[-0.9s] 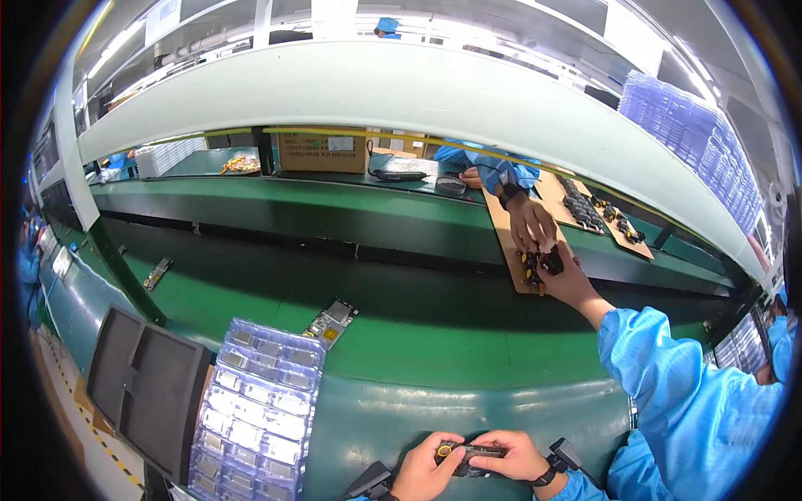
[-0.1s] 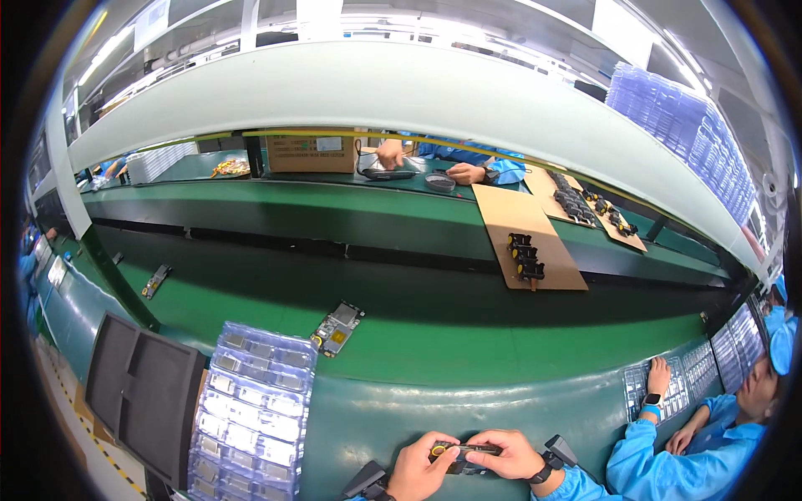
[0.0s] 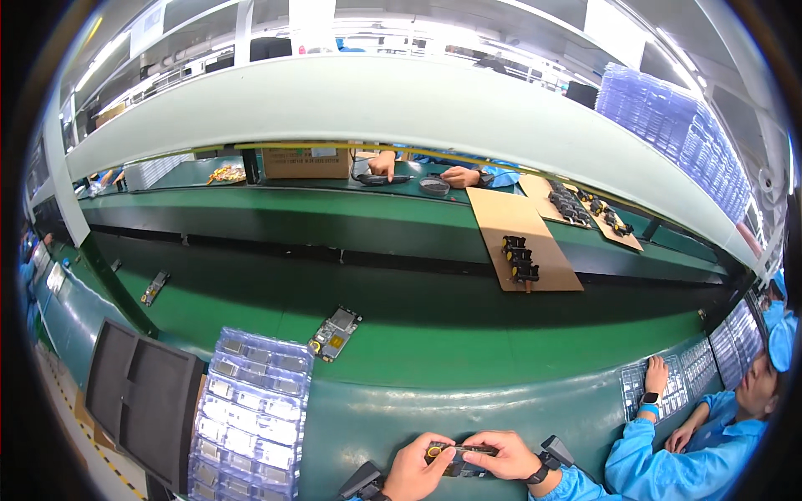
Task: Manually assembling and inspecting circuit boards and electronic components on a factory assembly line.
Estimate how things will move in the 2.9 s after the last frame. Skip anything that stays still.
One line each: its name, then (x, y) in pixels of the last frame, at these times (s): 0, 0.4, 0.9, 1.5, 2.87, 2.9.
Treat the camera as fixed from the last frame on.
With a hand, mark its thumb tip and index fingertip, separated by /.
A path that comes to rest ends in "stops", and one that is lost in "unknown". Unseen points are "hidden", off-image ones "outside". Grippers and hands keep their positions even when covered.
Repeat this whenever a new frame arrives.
circuit board with metal shields: (460, 460) (459, 457) (446, 443) (438, 436) stops
left hand: (453, 450)/(451, 446) (455, 457)/(449, 440) (438, 446)/(428, 425) (427, 443)/(416, 414) (402, 426)/(415, 414) (402, 426)/(415, 414)
right hand: (467, 457)/(463, 447) (465, 461)/(461, 447) (463, 456)/(464, 425) (464, 452)/(469, 416) stops

